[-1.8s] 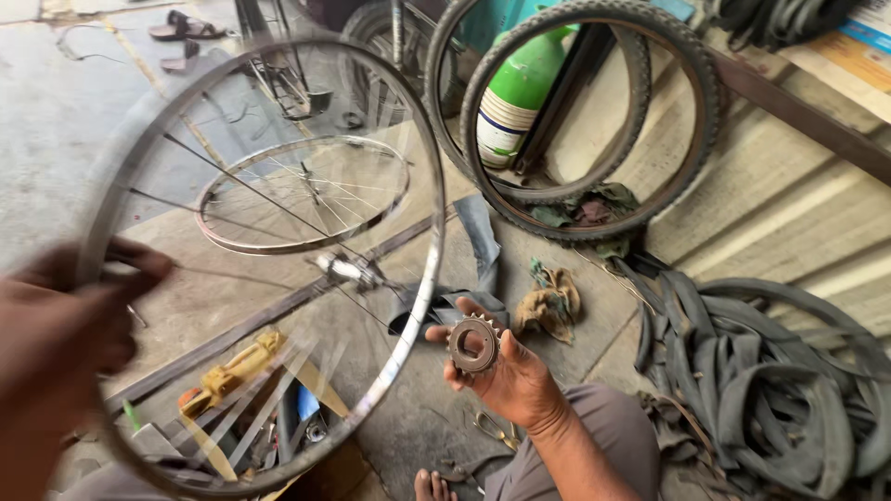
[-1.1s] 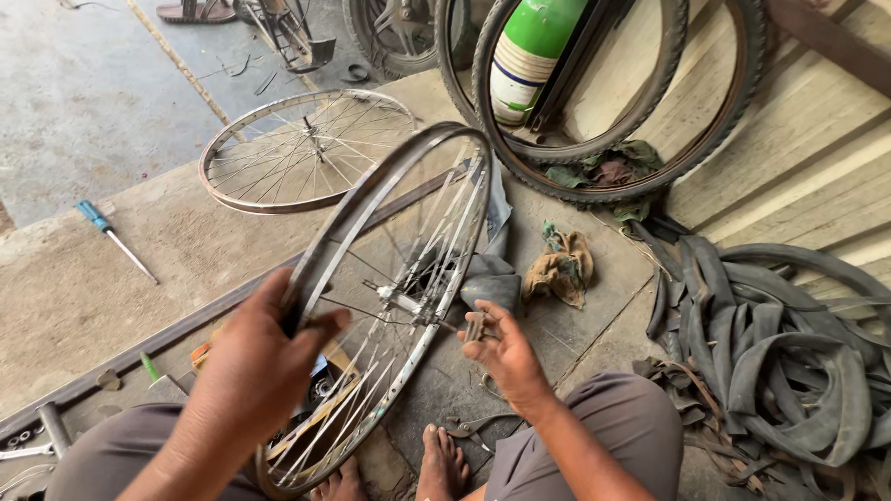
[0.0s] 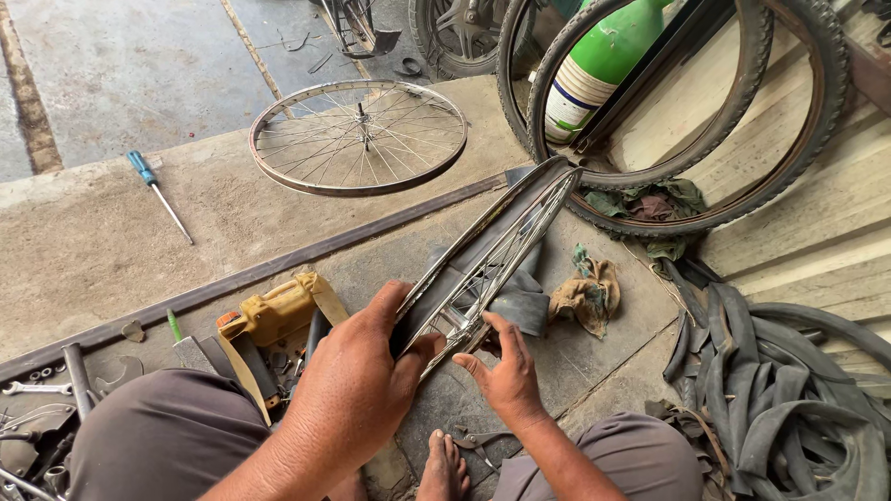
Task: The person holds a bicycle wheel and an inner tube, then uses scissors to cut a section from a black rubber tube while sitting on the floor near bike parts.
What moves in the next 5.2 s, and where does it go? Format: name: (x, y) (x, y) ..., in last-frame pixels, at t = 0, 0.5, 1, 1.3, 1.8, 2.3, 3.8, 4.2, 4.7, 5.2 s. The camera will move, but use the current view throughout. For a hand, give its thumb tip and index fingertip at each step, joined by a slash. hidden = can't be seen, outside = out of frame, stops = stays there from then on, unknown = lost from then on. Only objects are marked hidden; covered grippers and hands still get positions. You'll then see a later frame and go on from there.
spoked bicycle wheel: (462, 292) (447, 304) (458, 306) (452, 308) (448, 306) (445, 297) (458, 301) (471, 300) (477, 310) (482, 314)
freewheel sprocket: (479, 338) (471, 352) (471, 356) (476, 353) (466, 344) (468, 333) (466, 343) (488, 346) (493, 356) (476, 349)
left hand: (439, 343)/(413, 299) (407, 330)/(387, 280) (416, 334)/(399, 286) (414, 329)/(397, 292) (409, 317)/(392, 280) (409, 318)/(383, 299) (418, 330)/(392, 288) (426, 340)/(404, 306) (432, 348)/(413, 321) (430, 353)/(414, 321)
right hand: (456, 362)/(491, 314) (484, 353)/(479, 336) (485, 361)/(476, 344) (491, 351)/(485, 335) (447, 419)/(438, 394) (456, 370)/(465, 372) (473, 345)/(496, 323) (494, 341)/(502, 331) (487, 356)/(484, 364) (500, 327)/(471, 356)

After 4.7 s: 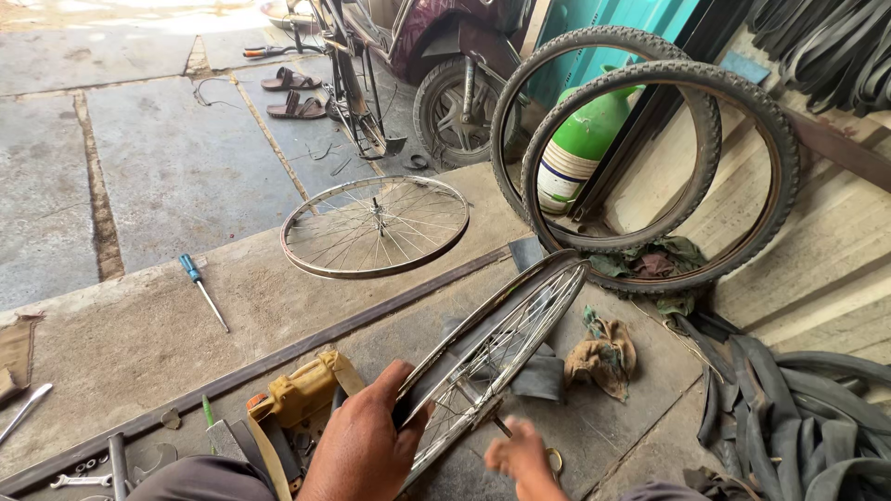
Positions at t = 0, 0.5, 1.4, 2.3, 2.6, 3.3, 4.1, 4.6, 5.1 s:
spoked bicycle wheel: (469, 369) (474, 373) (461, 369) (451, 363) (471, 359) (484, 334) (505, 327) (514, 277) (537, 327)
freewheel sprocket: (487, 413) (485, 411) (484, 397) (476, 392) (496, 389) (507, 374) (516, 371) hidden hidden
tan and green rag: (601, 355) (601, 355) (601, 355) (601, 355) (601, 355) (596, 348) (587, 391) (515, 354) hidden
left hand: (429, 408)/(412, 383) (428, 413)/(412, 383) (422, 396)/(397, 372) (411, 445)/(384, 394) (446, 421)/(422, 320) (459, 355)/(464, 278) (496, 324)/(495, 252) (523, 357)/(502, 268) (566, 405)/(563, 313)
right hand: (499, 418)/(498, 427) (506, 386)/(481, 418) (465, 413)/(498, 378) (460, 408)/(482, 377) (485, 427)/(492, 394) (578, 379)/(573, 362) (595, 382)/(603, 353) (471, 395)/(490, 359) (504, 405)/(508, 386)

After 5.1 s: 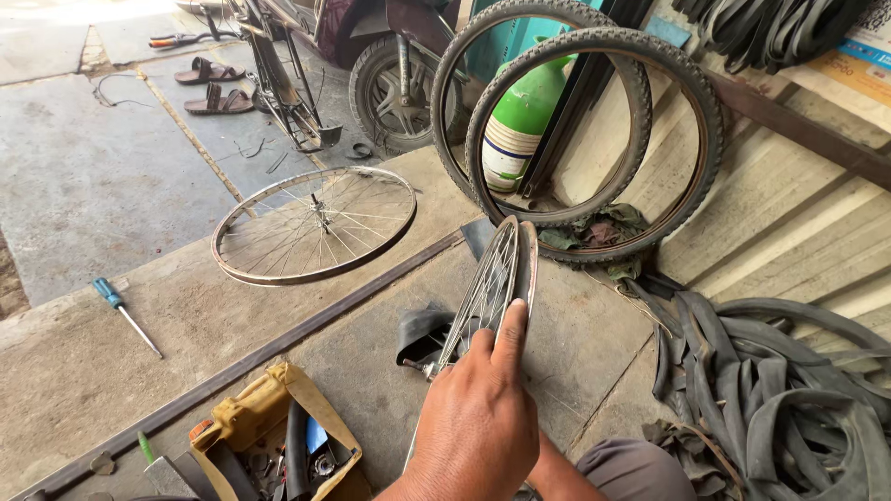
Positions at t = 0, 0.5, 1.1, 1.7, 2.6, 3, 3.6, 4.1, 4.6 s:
spoked bicycle wheel: (480, 320) (482, 346) (479, 323) (480, 332) (459, 321) (458, 326) (367, 363) (23, 266) (37, 344)
freewheel sprocket: hidden hidden hidden hidden hidden hidden hidden (72, 251) (63, 294)
left hand: (514, 396)/(505, 303) (527, 419)/(527, 323) (515, 396)/(504, 307) (521, 407)/(511, 319) (437, 413)/(450, 307) (433, 410)/(424, 297) (310, 388)/(323, 355) outside outside
right hand: (464, 396)/(467, 376) (474, 380)/(474, 362) (473, 384)/(469, 365) (485, 371)/(478, 354) (471, 376)/(457, 381) (471, 374)/(463, 375) (464, 386)/(461, 370) (457, 384)/(450, 348) (456, 402)/(448, 369)

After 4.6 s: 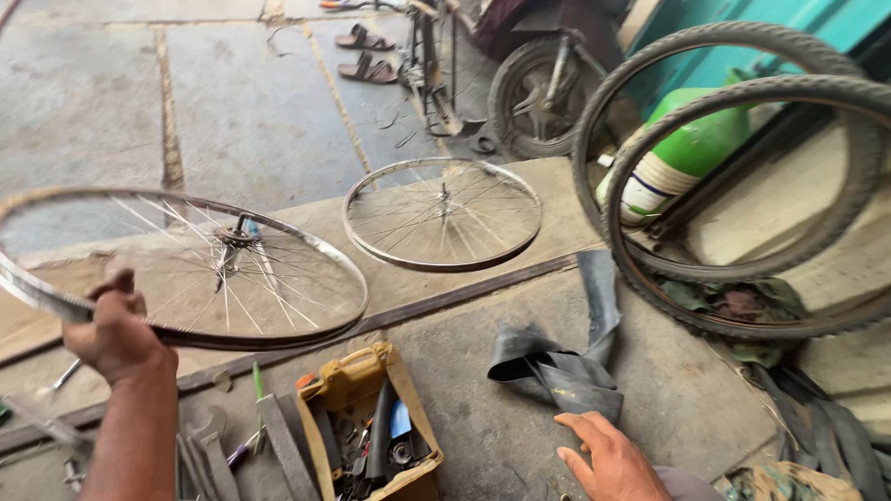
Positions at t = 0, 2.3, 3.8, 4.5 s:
spoked bicycle wheel: (195, 267) (279, 294) stops
freewheel sprocket: (234, 237) hidden hidden (292, 278)
brass-handled scissors: hidden outside (735, 448) (655, 458)
flat black rubber tube strip: (560, 365) (560, 365) (557, 398) (518, 440)
left hand: (122, 300)/(99, 290) outside outside outside/(486, 470)
right hand: (560, 455)/(555, 414) outside (708, 467)/(716, 477) (594, 459)/(589, 463)

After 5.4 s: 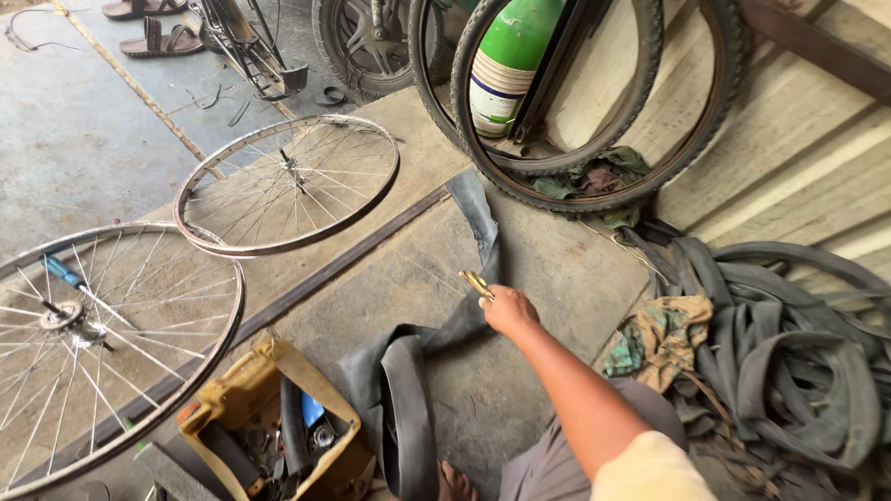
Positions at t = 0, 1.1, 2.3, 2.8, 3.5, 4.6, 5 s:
brass-handled scissors: (479, 287) (455, 281) (384, 428) (420, 352) (424, 383) (423, 386) (413, 391)
flat black rubber tube strip: (411, 355) (440, 339) (418, 382) (404, 418) (395, 411) (399, 417) (389, 423)
left hand: (385, 439)/(384, 415) (365, 405)/(350, 372) (393, 452)/(402, 439) (401, 453)/(402, 432) (360, 436)/(347, 420) (381, 424)/(373, 433) (370, 417)/(352, 417)
right hand: (479, 301)/(486, 297) (473, 304)/(470, 296) (388, 456)/(398, 417) (425, 381)/(427, 378) (409, 412)/(413, 417) (400, 419)/(408, 400) (402, 420)/(402, 408)

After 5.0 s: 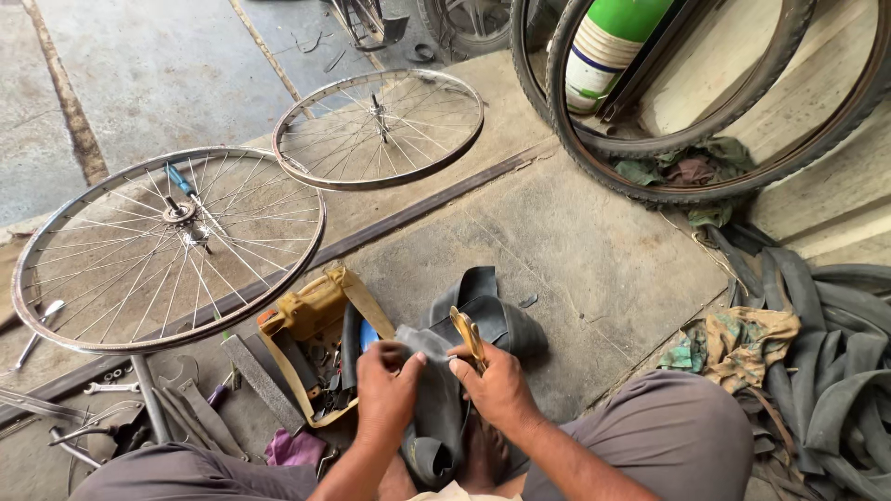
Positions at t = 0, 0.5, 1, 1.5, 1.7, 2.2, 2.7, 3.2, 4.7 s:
brass-handled scissors: (468, 340) (478, 335) (517, 307) (512, 308) (486, 320) (575, 131) (583, 287) (573, 299) (549, 300)
flat black rubber tube strip: (439, 365) (442, 359) (451, 383) (439, 384) (448, 385) (471, 312) (482, 319) (479, 339) (481, 321)
left hand: (423, 356)/(406, 352) (447, 370)/(442, 354) (446, 410)/(458, 391) (430, 381)/(447, 369) (443, 361)/(461, 360) (412, 323)/(420, 325) (443, 468)/(444, 423) (450, 492)/(430, 479) (483, 394)/(472, 340)
right hand: (454, 362)/(454, 353) (463, 355)/(460, 357) (493, 327)/(491, 331) (502, 326)/(500, 308) (471, 341)/(469, 318) (550, 157)/(560, 134) (579, 304)/(578, 287) (573, 316)/(580, 305) (513, 310)/(513, 296)

